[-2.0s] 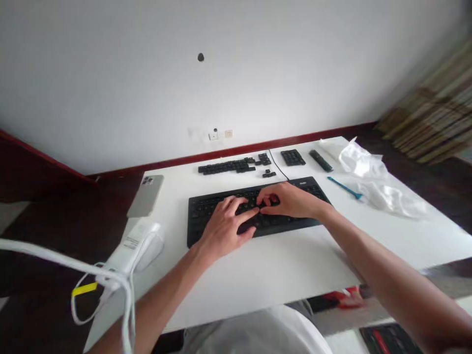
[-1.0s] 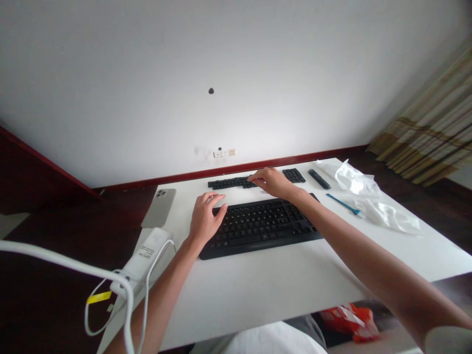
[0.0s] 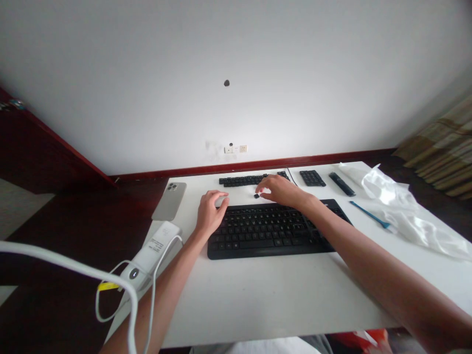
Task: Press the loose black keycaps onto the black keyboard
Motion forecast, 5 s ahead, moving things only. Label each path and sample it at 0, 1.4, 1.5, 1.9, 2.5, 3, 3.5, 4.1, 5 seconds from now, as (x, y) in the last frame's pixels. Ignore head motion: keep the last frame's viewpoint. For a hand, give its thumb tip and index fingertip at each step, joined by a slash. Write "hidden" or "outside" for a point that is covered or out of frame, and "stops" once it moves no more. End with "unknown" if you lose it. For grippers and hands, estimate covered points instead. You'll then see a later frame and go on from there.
small black keycap: (256, 196) (254, 191) (255, 192) (265, 199) (283, 226) (281, 225) (282, 227) hidden hidden
right hand: (263, 193)/(256, 194) (258, 196)/(250, 188) (259, 197)/(251, 191) (270, 203)/(262, 196) (286, 228)/(279, 226) (289, 224)/(279, 228) (283, 230)/(281, 228) (288, 224)/(279, 221) (274, 188)/(272, 189)

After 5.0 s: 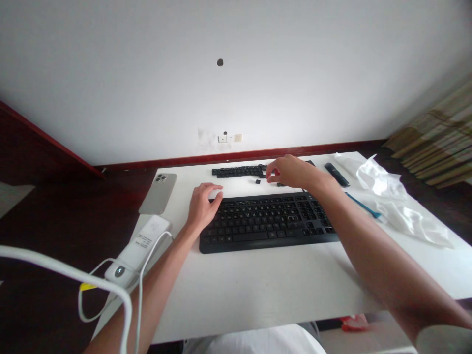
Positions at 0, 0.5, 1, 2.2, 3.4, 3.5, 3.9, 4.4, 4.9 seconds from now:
small black keycap: (257, 182) (258, 182) (249, 186) (287, 216) (285, 218) (286, 218) (285, 217) hidden hidden
right hand: (270, 179)/(268, 180) (260, 182)/(257, 182) (252, 188)/(246, 185) (288, 218)/(280, 217) (284, 220)/(283, 219) (284, 219)/(284, 218) (283, 219)/(282, 219) (286, 217)/(282, 220) (287, 215)/(284, 219)

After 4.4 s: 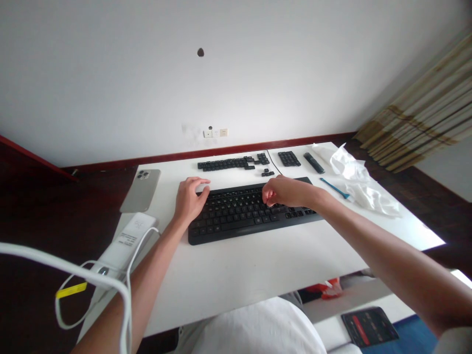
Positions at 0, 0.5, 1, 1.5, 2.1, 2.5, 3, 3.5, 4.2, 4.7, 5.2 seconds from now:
wide black keycap: (249, 167) (249, 167) (249, 167) (249, 167) (249, 172) (249, 173) (261, 164) (261, 173) (284, 202) (284, 204) hidden
right hand: (270, 204)/(267, 207) (271, 202)/(268, 206) (270, 204)/(269, 205) (261, 166)/(257, 167) (252, 174)/(249, 178) (250, 176)/(245, 175) (267, 168)/(265, 167) (265, 180)/(260, 171) (281, 203)/(277, 204) (280, 205)/(277, 207) (291, 157)/(296, 180)

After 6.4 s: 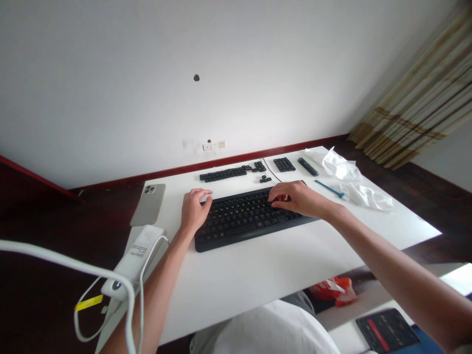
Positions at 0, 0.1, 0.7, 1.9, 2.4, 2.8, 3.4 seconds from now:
right hand: (272, 205)/(272, 205) (277, 207)/(273, 208) (281, 207)/(276, 205) (277, 209)/(276, 211) (278, 207)/(276, 209) (279, 207)/(276, 210) (290, 164)/(302, 182)

